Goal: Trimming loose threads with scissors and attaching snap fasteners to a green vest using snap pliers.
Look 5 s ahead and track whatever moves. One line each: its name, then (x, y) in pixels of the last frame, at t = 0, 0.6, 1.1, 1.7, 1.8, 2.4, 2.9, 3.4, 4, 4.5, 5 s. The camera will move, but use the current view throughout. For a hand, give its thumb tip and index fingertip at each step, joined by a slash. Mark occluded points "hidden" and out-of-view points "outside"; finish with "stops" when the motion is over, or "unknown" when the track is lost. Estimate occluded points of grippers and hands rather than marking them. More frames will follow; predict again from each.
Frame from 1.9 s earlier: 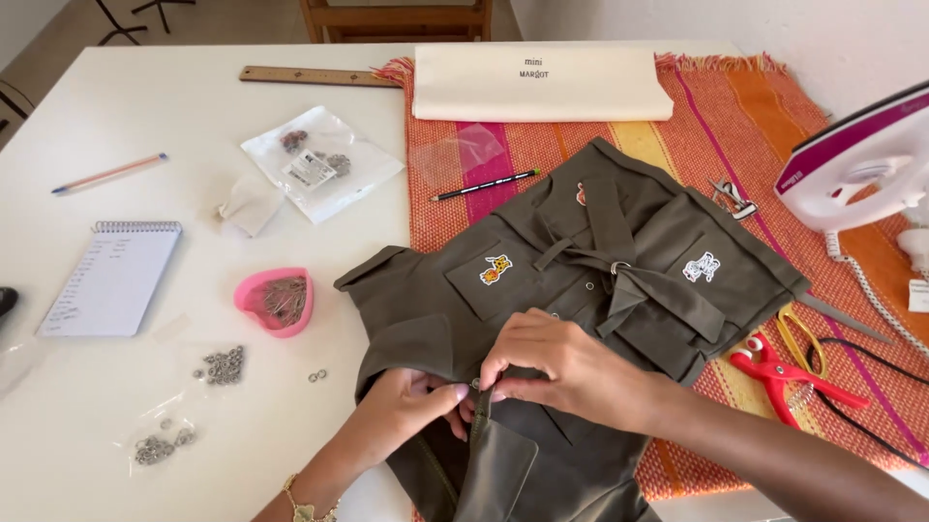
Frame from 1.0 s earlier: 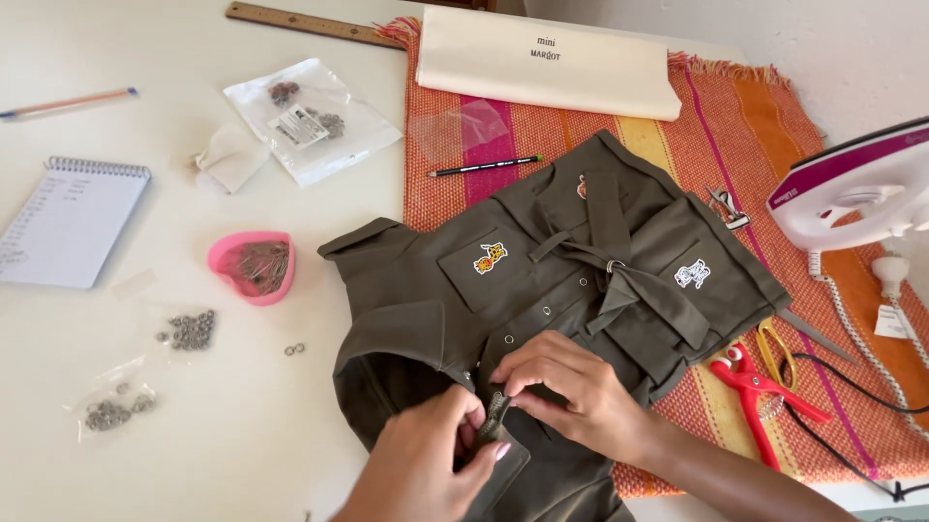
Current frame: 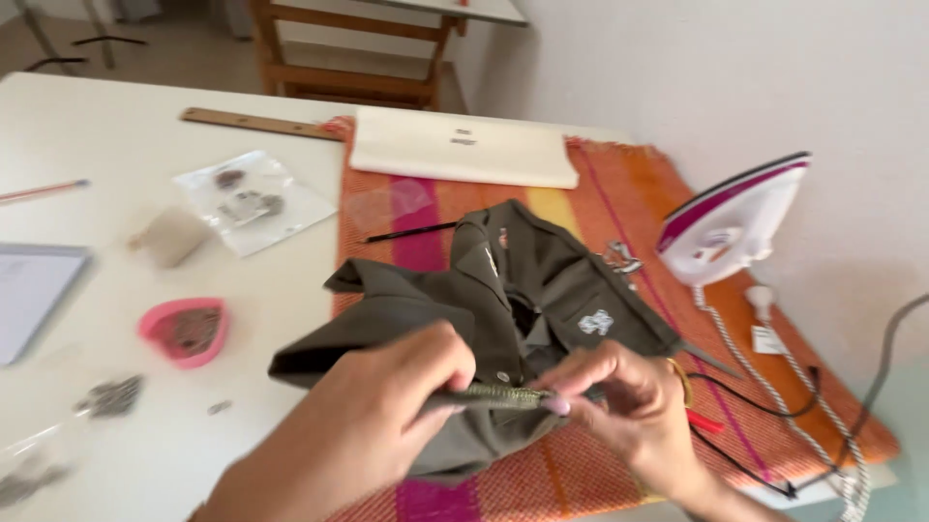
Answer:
olive green vest: (493, 326) (515, 334) (524, 331) (524, 329) (522, 328) (525, 328) (522, 333) (519, 326) (517, 324) (518, 333) (524, 329)
left hand: (447, 407)/(445, 395) (509, 437)/(494, 427) (484, 422)/(475, 410) (504, 424)/(500, 404) (501, 425)/(500, 405) (499, 427)/(495, 408) (482, 434)/(480, 415) (493, 434)/(485, 443) (491, 433)/(490, 405) (477, 435)/(492, 419) (504, 425)/(511, 409)
right hand: (551, 403)/(554, 397) (546, 432)/(546, 427) (531, 416)/(521, 416) (525, 413)/(508, 412) (522, 414)/(508, 414) (520, 441)/(513, 412) (506, 427)/(505, 422) (521, 423)/(527, 430) (514, 428)/(511, 414) (593, 431)/(586, 406) (665, 381)/(675, 345)

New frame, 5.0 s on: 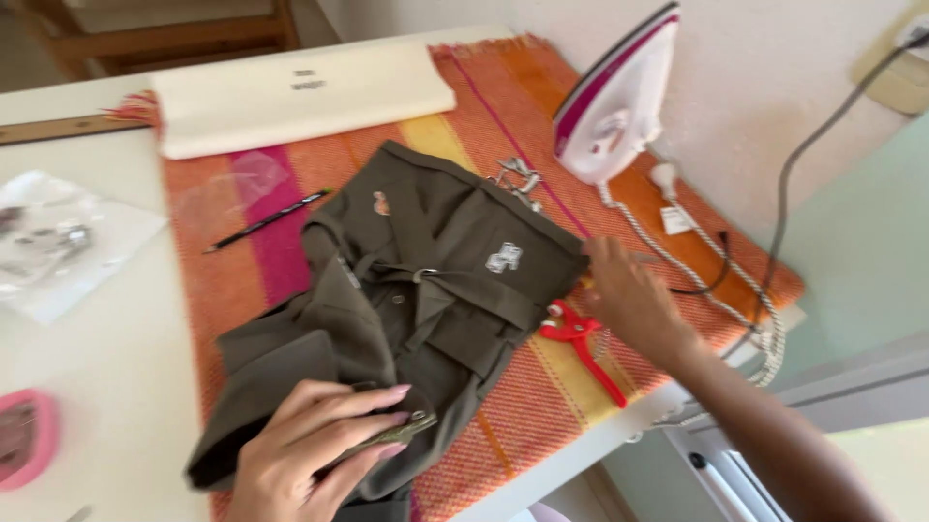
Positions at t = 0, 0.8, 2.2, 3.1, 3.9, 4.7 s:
olive green vest: (395, 315) (366, 342) (352, 347) (334, 350) (334, 350) (347, 343)
gold-handled scissors: (584, 273) (790, 179) (554, 371) (470, 410) (500, 397) (521, 384)
left hand: (396, 438)/(403, 413) (397, 435)/(392, 405) (387, 434)/(391, 396) (384, 445)/(393, 417) (387, 444)/(394, 416) (396, 440)/(402, 413)
right hand: (587, 289)/(590, 249) (784, 243)/(771, 240) (600, 423)/(561, 382) (549, 459)/(506, 392) (536, 459)/(527, 404) (550, 420)/(549, 393)

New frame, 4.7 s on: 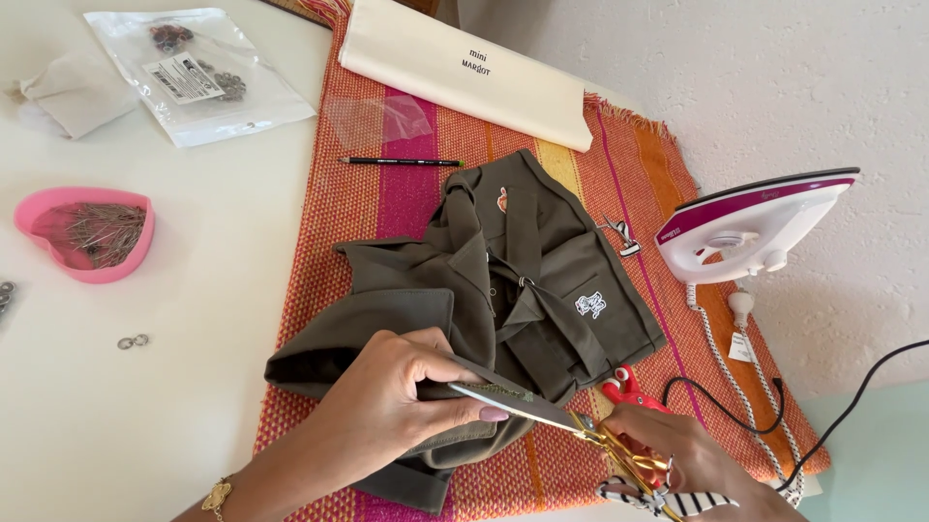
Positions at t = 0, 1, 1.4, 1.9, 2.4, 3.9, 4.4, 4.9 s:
olive green vest: (486, 307) (495, 303) (502, 304) (510, 302) (518, 304) (532, 309) (527, 314) (516, 312)
gold-handled scissors: (584, 426) (569, 420) (548, 416) (545, 417) (529, 410) (695, 328) (729, 392) (723, 387)
left hand: (496, 419)/(510, 397) (498, 432)/(510, 402) (513, 439)/(511, 422) (510, 432)/(515, 417) (511, 416)/(519, 398) (502, 424)/(513, 399) (489, 459)/(509, 437) (469, 476)/(483, 445)
right hand: (597, 474)/(598, 448) (618, 422)/(595, 420) (616, 410)/(572, 413) (605, 408)/(564, 408) (597, 413)/(546, 397) (668, 357)/(671, 337) (748, 462)/(752, 404) (525, 394)/(512, 362)

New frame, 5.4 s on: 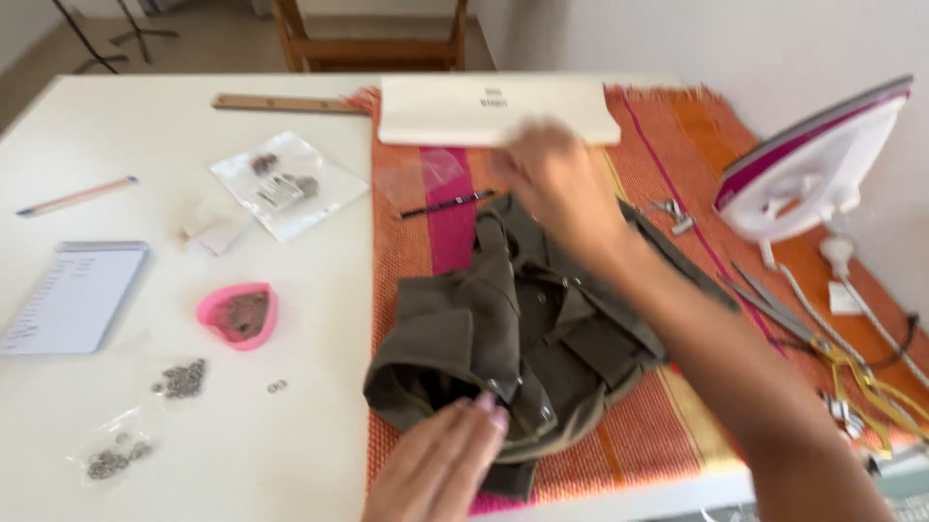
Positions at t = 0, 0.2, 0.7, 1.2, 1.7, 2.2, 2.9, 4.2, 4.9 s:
olive green vest: (530, 312) (533, 310) (540, 305) (530, 317) (526, 317) (523, 317) (528, 312) (529, 321) (518, 339)
left hand: (503, 494)/(497, 418) (472, 462)/(466, 421) (462, 452)/(459, 414) (488, 462)/(456, 437) (524, 471)/(494, 441) (516, 462)/(534, 461) (536, 447)/(524, 448) (478, 464)/(461, 461) (441, 476)/(429, 477)
right hand: (499, 166)/(519, 174) (490, 189)/(498, 102) (535, 399)/(513, 390) (558, 426)/(540, 412) (555, 435)/(547, 422) (556, 431)/(557, 442) (552, 423)/(547, 421) (548, 435)/(548, 405) (559, 425)/(554, 410)

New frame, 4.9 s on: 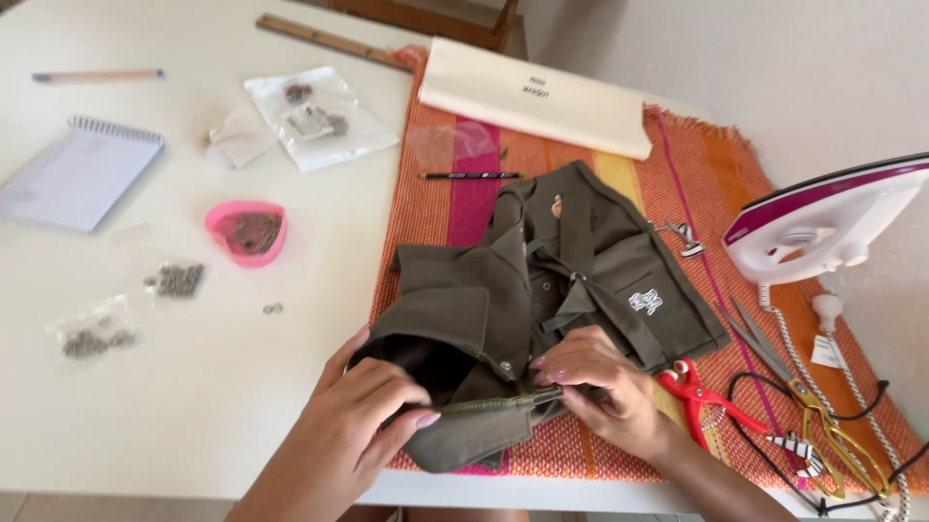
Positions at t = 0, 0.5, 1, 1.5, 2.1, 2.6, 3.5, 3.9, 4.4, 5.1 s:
olive green vest: (534, 302) (551, 285) (550, 278) (559, 280) (561, 284) (560, 283) (540, 295) (547, 288) (488, 312) (539, 286)
gold-handled scissors: (800, 390) (800, 390) (800, 390) (800, 390) (800, 390) (800, 390) (800, 390) (800, 390) (800, 390) (819, 384)
left hand: (433, 416)/(420, 415) (429, 379)/(418, 372) (508, 399)/(512, 378) (480, 387)/(483, 380) (472, 383)/(472, 384) (501, 401)/(487, 388) (495, 444)/(538, 431) (508, 409)/(511, 386) (397, 405)/(423, 406) (507, 384)/(495, 388)
right hand: (556, 393)/(555, 376) (542, 374)/(550, 363) (548, 377)/(550, 362) (533, 383)/(525, 364) (541, 355)/(519, 365) (535, 381)/(524, 372) (558, 381)/(554, 383) (565, 379)/(562, 379) (807, 389)/(797, 350) (850, 452)/(859, 413)

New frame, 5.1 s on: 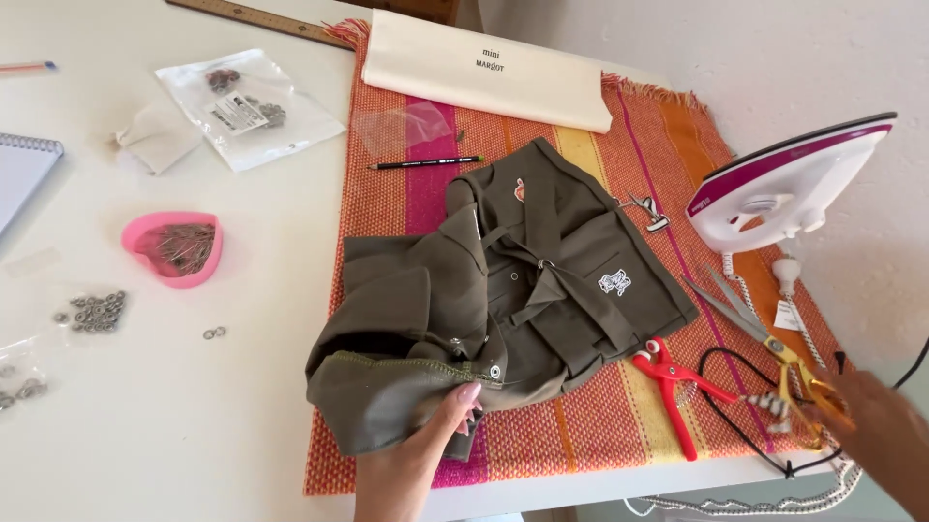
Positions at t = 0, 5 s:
gold-handled scissors: (777, 348) (687, 369)
right hand: (806, 410)/(813, 372) (652, 435)/(643, 394)

